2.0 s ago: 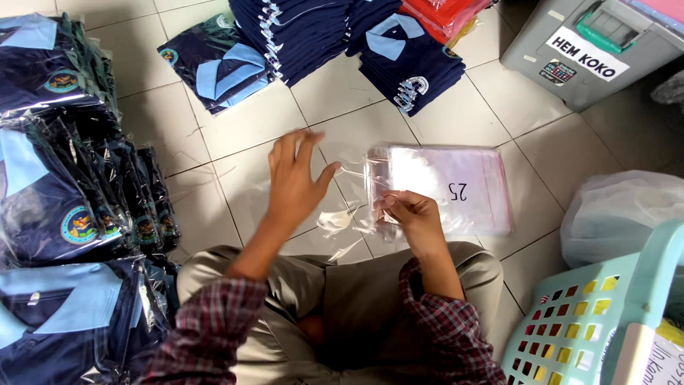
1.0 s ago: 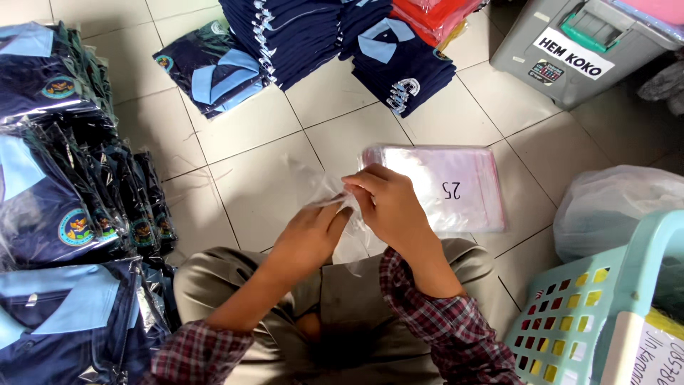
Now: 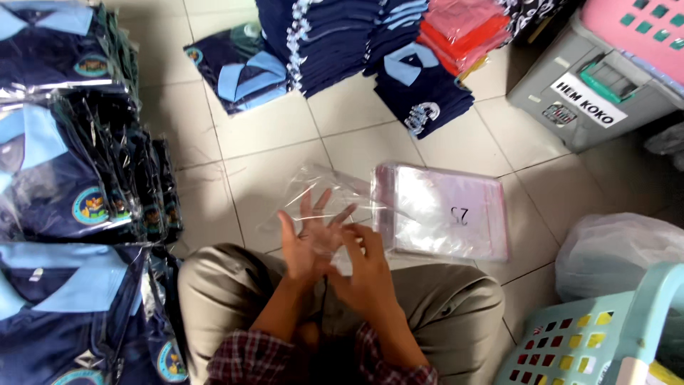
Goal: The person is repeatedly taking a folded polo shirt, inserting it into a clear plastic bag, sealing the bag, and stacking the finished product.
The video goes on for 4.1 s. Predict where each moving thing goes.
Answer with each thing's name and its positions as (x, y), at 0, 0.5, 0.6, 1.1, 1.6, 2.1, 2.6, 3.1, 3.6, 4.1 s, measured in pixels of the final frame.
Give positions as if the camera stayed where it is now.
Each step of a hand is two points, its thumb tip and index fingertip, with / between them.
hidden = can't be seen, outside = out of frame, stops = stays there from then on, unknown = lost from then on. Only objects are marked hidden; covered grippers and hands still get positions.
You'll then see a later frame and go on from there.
clear plastic bag: (331, 209) (337, 232) (327, 232) (318, 225) (307, 240) (308, 251) (313, 243) (314, 218) (339, 206) (349, 185)
left hand: (282, 213)/(310, 186) (282, 212)/(317, 202) (271, 211)/(322, 197) (279, 216)/(319, 190) (304, 181)/(326, 164) (317, 187)/(355, 175) (303, 193)/(363, 184) (317, 197)/(373, 202) (249, 223)/(310, 193) (297, 218)/(301, 199)
right hand: (322, 262)/(333, 235) (328, 277)/(325, 259) (355, 240)/(349, 216) (308, 287)/(319, 247) (297, 308)/(293, 305) (380, 199)/(382, 183) (380, 182)/(377, 177) (399, 145)/(396, 147) (432, 127)/(423, 129) (429, 165)/(423, 168)

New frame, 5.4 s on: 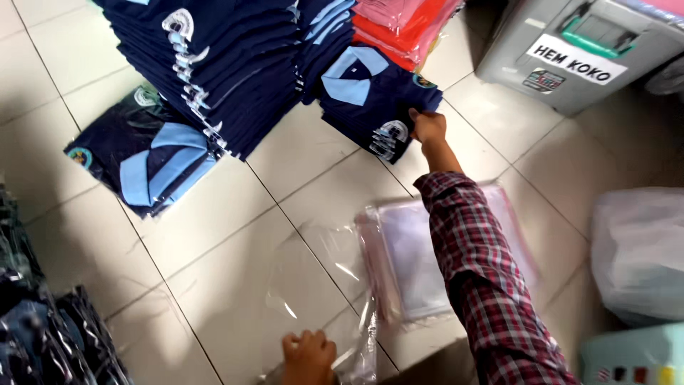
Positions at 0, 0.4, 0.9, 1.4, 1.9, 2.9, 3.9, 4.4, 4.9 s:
clear plastic bag: (326, 294) (321, 280) (329, 280) (325, 303) stops
folded navy polo shirt with light blue collar: (376, 98) (378, 91) (422, 108) outside outside outside outside outside outside
left hand: (328, 354)/(326, 348) (334, 340)/(335, 348) (371, 362)/(357, 321) (349, 341)/(376, 330) outside/(432, 339) outside outside outside outside
right hand: (409, 111)/(413, 118) (406, 96)/(422, 92) (444, 95)/(464, 82) outside/(541, 357) outside outside outside outside outside

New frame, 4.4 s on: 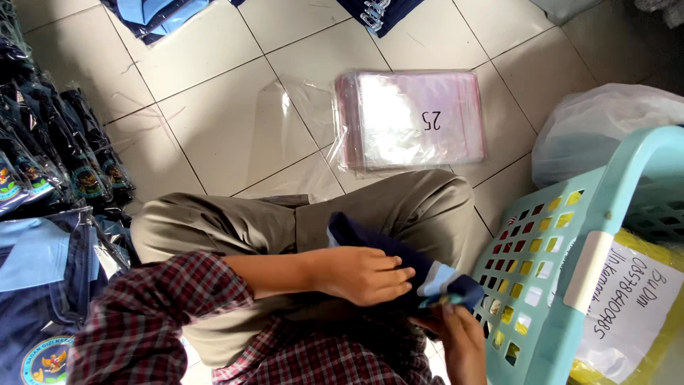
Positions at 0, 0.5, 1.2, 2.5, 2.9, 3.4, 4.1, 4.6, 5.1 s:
clear plastic bag: (294, 141) (294, 141) (293, 140) (250, 115) (276, 111) (281, 113) (280, 114) (272, 99) (257, 99)
folded navy polo shirt with light blue collar: (406, 273) (311, 255) (401, 124) (404, 116) (403, 114) (403, 114) (391, 115) (287, 166) (273, 172)
left hand: (393, 283)/(406, 281) (333, 248)/(345, 262) (329, 205)/(325, 171) (236, 139)/(230, 141) (259, 159)/(247, 157) (282, 174)/(265, 153) (280, 147)/(277, 141) (267, 127)/(266, 123) (253, 122)/(253, 124)
right hand: (452, 314)/(441, 298) (324, 270)/(346, 243) (398, 134)/(429, 114) (395, 133)/(405, 115) (395, 131)/(404, 113) (391, 129)/(401, 113) (380, 131)/(389, 116) (335, 168)/(311, 152) (311, 160)/(277, 164)

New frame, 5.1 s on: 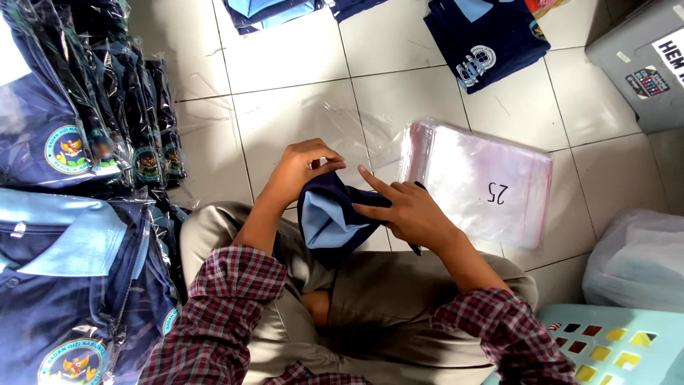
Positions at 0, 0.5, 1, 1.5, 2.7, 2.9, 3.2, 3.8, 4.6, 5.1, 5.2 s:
clear plastic bag: (347, 134) (324, 135) (310, 130) (307, 132) (391, 92) (390, 91) (390, 85) (401, 95) (392, 98) (394, 115) (394, 116)
folded navy polo shirt with light blue collar: (342, 214) (342, 221) (345, 205) (370, 202) (387, 188) (387, 188) (383, 192) (391, 187) (389, 183) stops
left hand: (342, 161)/(341, 163) (318, 138)/(317, 140) (325, 140)/(321, 139) (353, 172)/(358, 168) (365, 200)/(367, 166) (368, 178)/(364, 156) (347, 158)/(364, 149) (373, 145)/(380, 137) (349, 185)/(368, 177) (364, 181)/(363, 168) (350, 175)/(353, 165)
right hand: (383, 212)/(351, 209) (379, 222)/(348, 218) (388, 213)/(357, 199) (377, 208)/(369, 179) (377, 202)/(385, 180) (381, 195)/(382, 182) (379, 197)/(382, 180) (389, 193)/(390, 183) (385, 194)/(385, 177) (390, 195)/(384, 181) (390, 196)/(384, 183)

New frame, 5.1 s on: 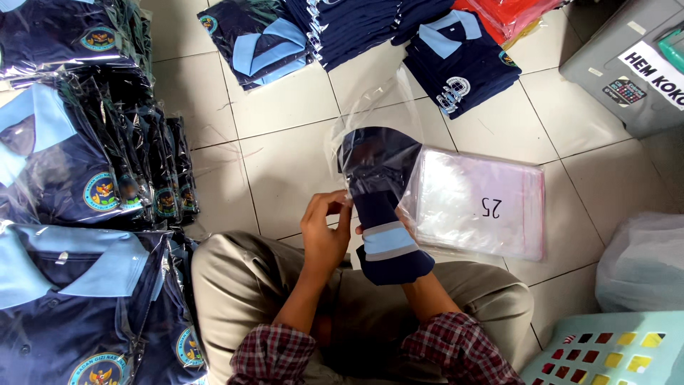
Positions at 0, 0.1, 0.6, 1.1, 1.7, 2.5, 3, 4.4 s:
clear plastic bag: (376, 144) (376, 145) (369, 154) (374, 152) (400, 161) (407, 175) (406, 193) (374, 187)
folded navy polo shirt with light blue collar: (383, 203) (382, 203) (382, 204) (381, 205) (391, 195) (397, 186) (397, 196) (367, 181)
left hand: (346, 201)/(344, 189) (335, 197)/(336, 188) (340, 204)/(334, 190) (338, 213)/(335, 198) (377, 267)/(364, 223) (404, 262)/(413, 260) (407, 299)/(394, 259) (298, 197)/(298, 194)
right hand: (386, 217)/(380, 206) (386, 219)/(380, 207) (381, 220)/(374, 208) (382, 217)/(376, 204) (384, 206)/(388, 188) (392, 204)/(400, 206) (396, 203)/(396, 189) (360, 190)/(368, 172)

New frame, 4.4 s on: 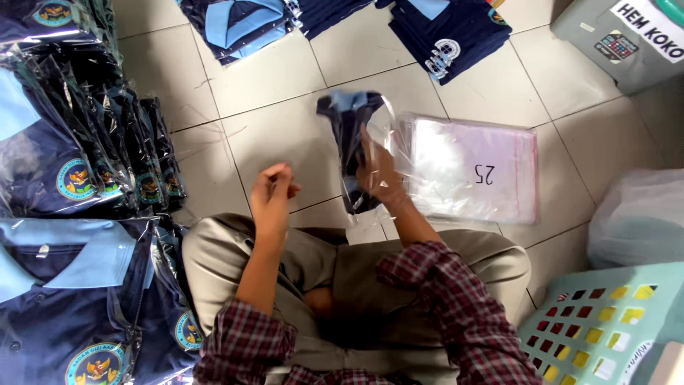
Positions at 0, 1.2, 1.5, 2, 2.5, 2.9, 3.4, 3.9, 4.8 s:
clear plastic bag: (363, 158) (346, 170) (347, 174) (349, 180) (348, 178) (345, 179) (358, 185) (342, 177) (337, 178)
folded navy polo shirt with light blue collar: (356, 153) (345, 166) (346, 170) (349, 177) (347, 174) (345, 176) (355, 186) (342, 182) (337, 183)
left hand: (285, 173)/(285, 169) (319, 156)/(300, 140) (315, 156)/(291, 152) (306, 152)/(297, 150) (321, 171)/(302, 171) (318, 207)/(330, 196) (310, 166)/(317, 150) (316, 149)/(293, 134) (298, 116)/(289, 109)
right hand: (349, 163)/(357, 143) (342, 181)/(351, 152) (345, 184)/(358, 156) (340, 219)/(353, 184) (380, 191)/(393, 185) (383, 196)/(400, 187) (425, 155)/(417, 160) (376, 159)/(384, 143) (356, 157)/(364, 151)

